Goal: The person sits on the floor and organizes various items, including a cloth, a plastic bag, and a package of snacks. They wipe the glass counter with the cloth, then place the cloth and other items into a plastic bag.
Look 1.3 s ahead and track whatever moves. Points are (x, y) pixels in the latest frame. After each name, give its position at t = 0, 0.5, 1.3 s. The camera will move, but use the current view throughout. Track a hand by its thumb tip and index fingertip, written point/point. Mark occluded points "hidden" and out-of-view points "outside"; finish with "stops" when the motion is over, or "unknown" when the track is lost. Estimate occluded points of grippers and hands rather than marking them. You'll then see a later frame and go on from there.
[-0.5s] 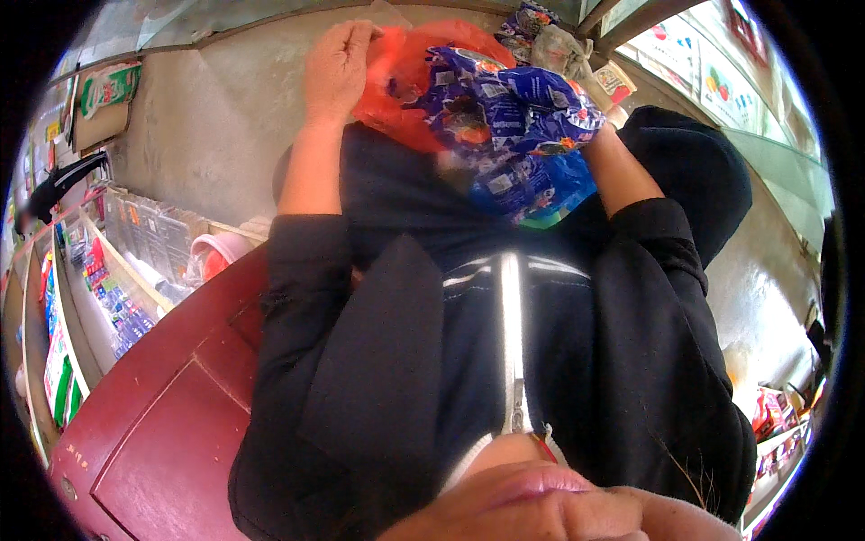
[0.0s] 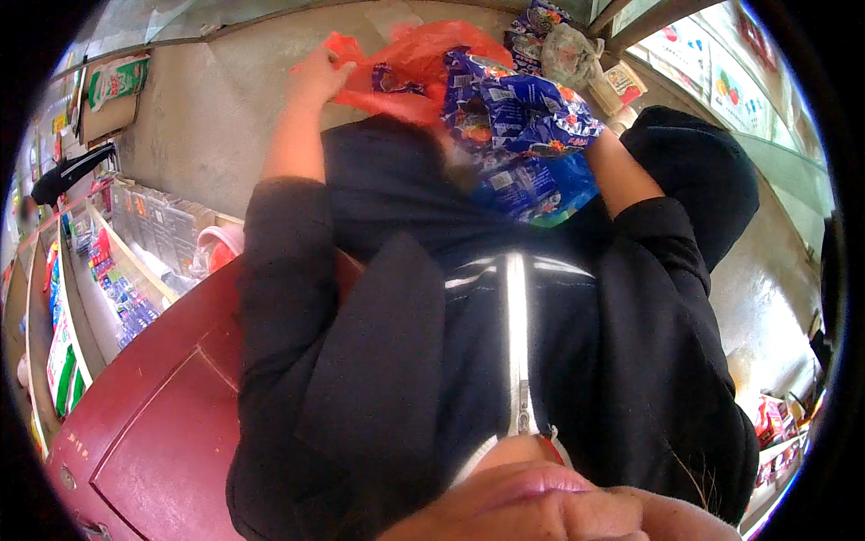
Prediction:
red plastic bag: (406, 70) (398, 68) (451, 45)
dark blue snack packaging: (518, 119) (507, 117) (521, 42)
left hand: (356, 70)/(330, 56) (333, 57)/(324, 52) (426, 66)/(436, 26)
right hand: (527, 99)/(507, 90) (532, 82)/(507, 76) (546, 45)/(522, 37)

